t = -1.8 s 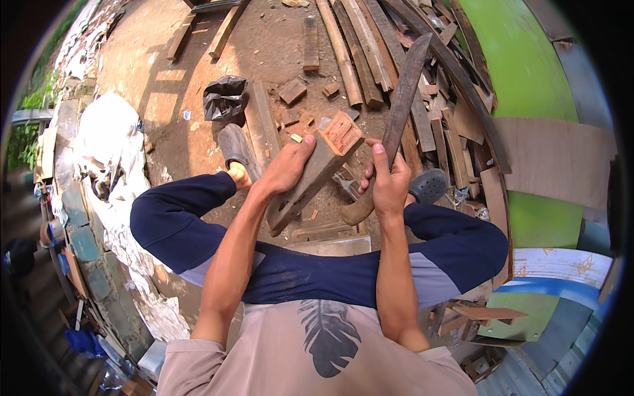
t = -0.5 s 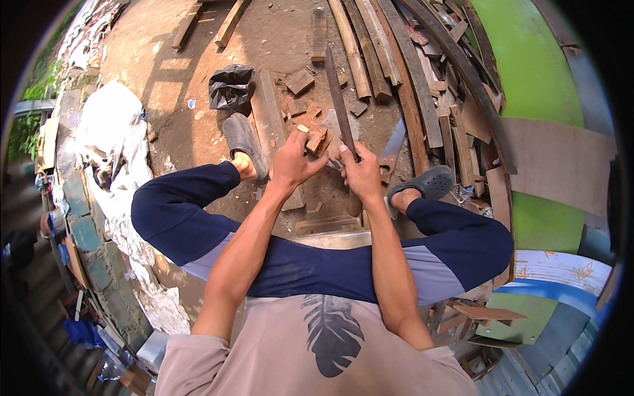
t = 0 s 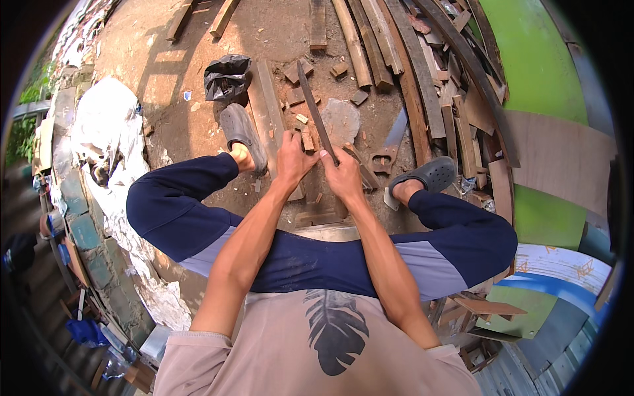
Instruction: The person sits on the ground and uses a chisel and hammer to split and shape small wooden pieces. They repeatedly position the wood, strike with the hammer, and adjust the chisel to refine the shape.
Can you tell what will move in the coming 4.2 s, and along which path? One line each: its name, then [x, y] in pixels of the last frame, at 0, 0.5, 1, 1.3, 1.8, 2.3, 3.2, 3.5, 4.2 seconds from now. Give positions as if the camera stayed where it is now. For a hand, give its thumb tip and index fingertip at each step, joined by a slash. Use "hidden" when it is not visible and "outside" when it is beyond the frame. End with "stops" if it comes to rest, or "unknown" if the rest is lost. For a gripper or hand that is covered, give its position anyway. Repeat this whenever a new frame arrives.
machete with wooden handle: [321, 131] [325, 123] [320, 130] [318, 130] [321, 131] [336, 129] [321, 134] [308, 127] [317, 124]
left hand: [321, 151]/[301, 140] [312, 135]/[312, 132] [309, 127]/[310, 121] [307, 129]/[309, 120] [319, 131]/[314, 119] [322, 127]/[314, 116] [337, 65]/[319, 35] [307, 131]/[306, 127] [312, 123]/[312, 125]
right hand: [325, 153]/[323, 150] [327, 146]/[328, 137] [325, 152]/[325, 140] [321, 154]/[321, 143] [329, 156]/[334, 141] [334, 154]/[336, 140] [319, 157]/[326, 139] [317, 160]/[323, 139] [328, 154]/[333, 133]

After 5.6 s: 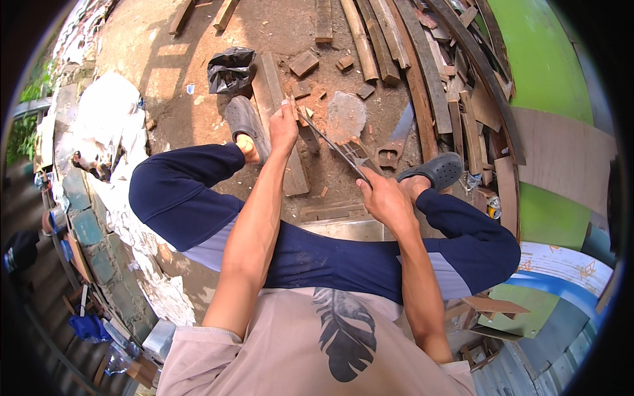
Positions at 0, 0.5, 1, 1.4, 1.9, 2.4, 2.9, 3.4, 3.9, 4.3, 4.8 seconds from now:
notched wooden beam with mortise slot: [306, 129] [307, 129] [308, 129] [303, 128] [300, 130] [303, 132] [309, 137] [311, 139] [312, 142] [313, 142] [259, 121]
machete with wooden handle: [342, 155] [338, 152] [348, 154] [341, 155] [345, 158] [323, 134] [328, 105] [320, 94] [326, 94] [345, 93] [330, 146]
left hand: [285, 100]/[291, 118] [289, 102]/[293, 120] [292, 109]/[297, 117] [282, 104]/[287, 120] [274, 105]/[280, 120] [291, 113]/[293, 119] [303, 118]/[308, 118] [304, 121]/[309, 115] [315, 138]/[307, 120] [318, 132]/[307, 125] [225, 112]/[236, 107]
right hand: [362, 182]/[361, 169] [360, 177]/[360, 165] [359, 169]/[362, 168] [355, 179]/[358, 175] [339, 173]/[337, 181] [321, 151]/[324, 153] [313, 132]/[316, 128] [318, 129]/[321, 130] [323, 127]/[324, 131] [336, 126]/[336, 132] [335, 170]/[340, 168]

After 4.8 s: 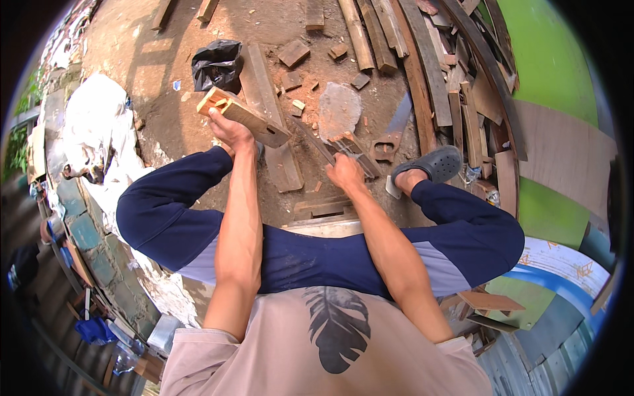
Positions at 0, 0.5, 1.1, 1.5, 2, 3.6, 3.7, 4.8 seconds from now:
notched wooden beam with mortise slot: [248, 119] [290, 146] [308, 145] [310, 154] [279, 141] [308, 129] [308, 130] [329, 118]
machete with wooden handle: [321, 148] [314, 155] [321, 159] [325, 161] [330, 158] stops
claw hammer: [369, 194] [369, 194] [369, 194] [369, 194] [369, 194] [372, 192] [373, 194] [397, 114]
short split wooden plank: [358, 156] [358, 156] [358, 156] [358, 156] [358, 153] [380, 109] stops
left hand: [211, 111]/[223, 104] [286, 100]/[285, 110] [295, 105]/[305, 125] [286, 98]/[318, 131] [254, 99]/[267, 113] [340, 114]/[321, 103] [339, 116]/[320, 103] [353, 112]/[341, 90]
right hand: [329, 166]/[335, 162] [314, 170]/[321, 162] [321, 179]/[329, 167] [326, 177]/[333, 166] [366, 154]/[370, 155] [373, 201]/[374, 202] [371, 203]/[373, 204] [385, 123]/[385, 127]

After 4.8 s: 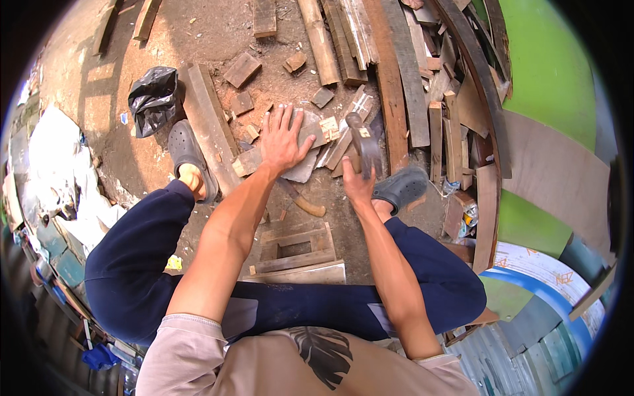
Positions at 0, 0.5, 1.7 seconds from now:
claw hammer: [364, 148] [348, 141] [349, 151]
right hand: [350, 155]/[351, 157] [339, 159]/[343, 166] [342, 165]/[344, 166]

